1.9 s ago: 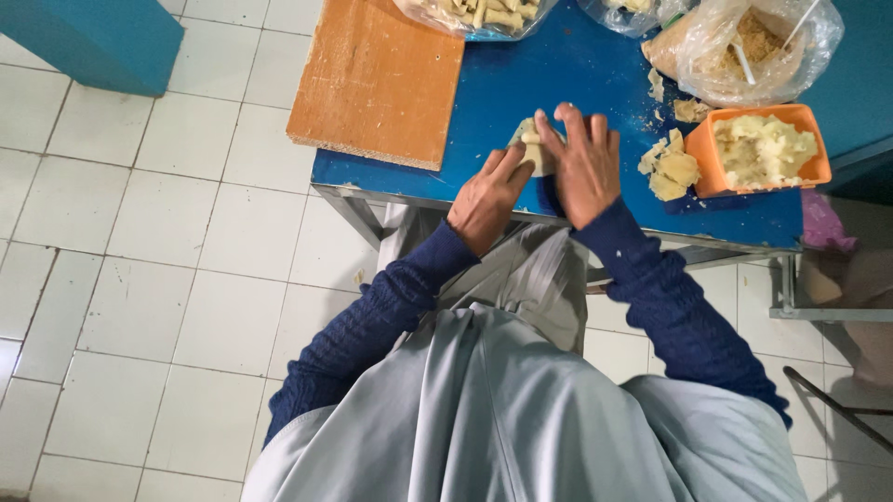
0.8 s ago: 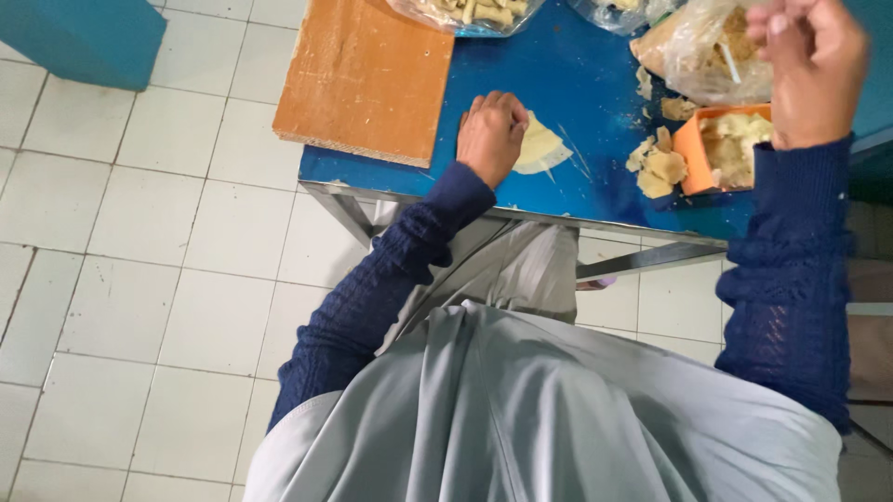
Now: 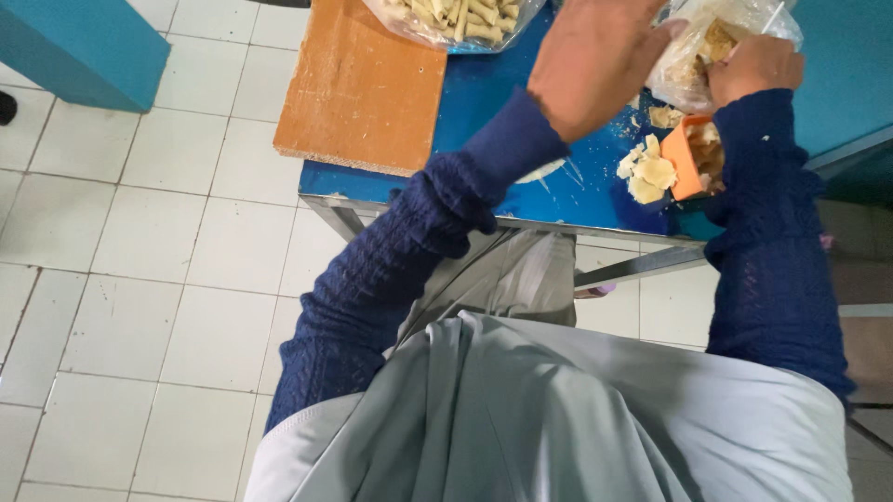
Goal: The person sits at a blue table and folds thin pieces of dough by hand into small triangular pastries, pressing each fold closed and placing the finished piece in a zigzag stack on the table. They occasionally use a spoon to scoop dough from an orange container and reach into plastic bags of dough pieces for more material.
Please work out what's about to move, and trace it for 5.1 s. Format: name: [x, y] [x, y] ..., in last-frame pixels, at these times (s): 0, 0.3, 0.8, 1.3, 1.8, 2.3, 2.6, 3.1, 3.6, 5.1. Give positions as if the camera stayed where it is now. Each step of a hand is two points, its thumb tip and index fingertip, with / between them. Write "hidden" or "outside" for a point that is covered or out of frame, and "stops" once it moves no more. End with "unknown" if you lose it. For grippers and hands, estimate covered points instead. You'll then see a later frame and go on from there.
white plastic spoon: [727, 57] [731, 53] [729, 75] [714, 78] [552, 155] [553, 156] [644, 104] [714, 63] stops
thin triangular dough wrapper: [541, 170] [541, 170] [541, 170] [541, 170] [524, 153] [525, 155] [529, 153] [530, 151] stops
right hand: [711, 52]/[739, 51] [750, 50]/[755, 56] [753, 74]/[751, 75] [737, 96]/[732, 89] [577, 154]/[579, 152] [580, 149]/[587, 150] [684, 123]/[689, 128] [612, 151]/[602, 141] [558, 158]/[559, 155] [529, 164]/[533, 153]

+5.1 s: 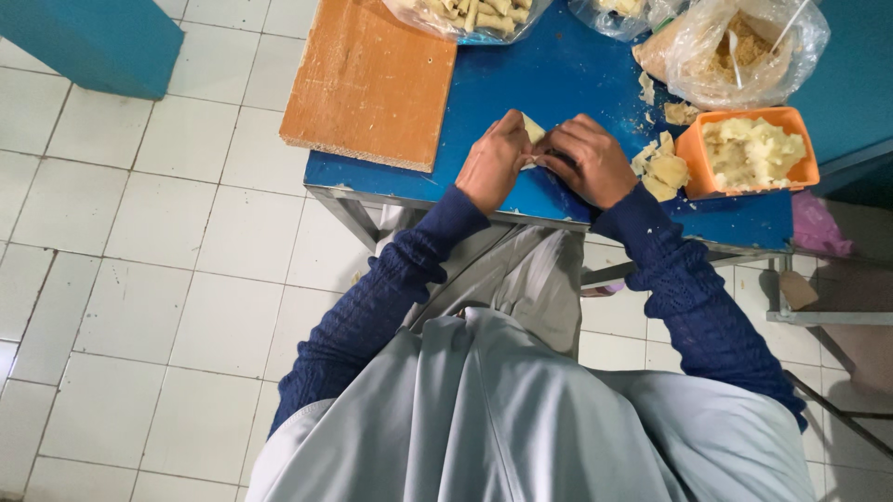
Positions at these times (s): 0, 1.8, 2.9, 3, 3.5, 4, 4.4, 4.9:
white plastic spoon: [734, 59] [734, 59] [736, 69] [738, 69] [753, 64] [560, 174] [564, 168] [568, 166]
thin triangular dough wrapper: hidden [587, 134] [534, 166] stops
left hand: [529, 160]/[526, 150] [570, 142]/[571, 122] [511, 174]/[515, 135] [509, 173]/[512, 134] [506, 174]/[506, 138] [504, 173]/[523, 143] [503, 175]/[533, 152] [503, 173]/[521, 151]

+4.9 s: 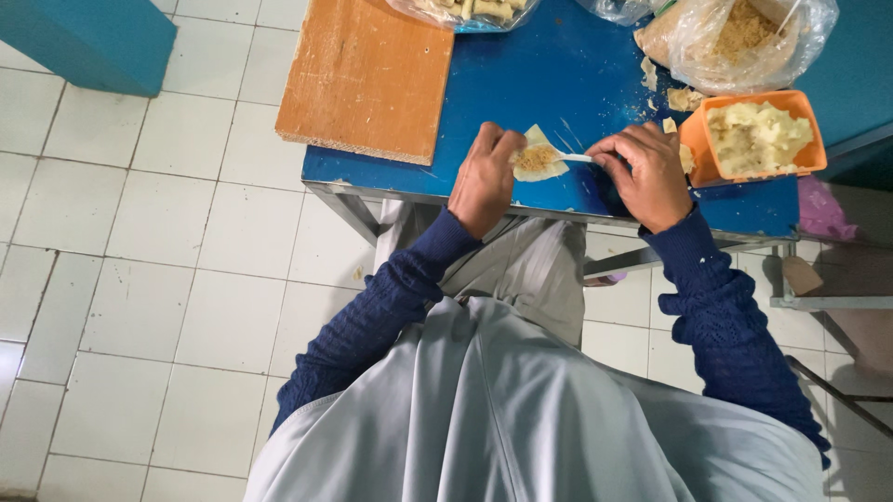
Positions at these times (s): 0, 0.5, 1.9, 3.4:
white plastic spoon: [569, 156] [651, 118] [741, 61] [741, 61]
left hand: [504, 164]/[522, 141] [511, 161]/[520, 140] [532, 183]/[532, 152] [518, 150]/[521, 146]
right hand: [594, 157]/[594, 157] [691, 137]/[683, 130] [557, 170]/[548, 149] [537, 165]/[538, 156]

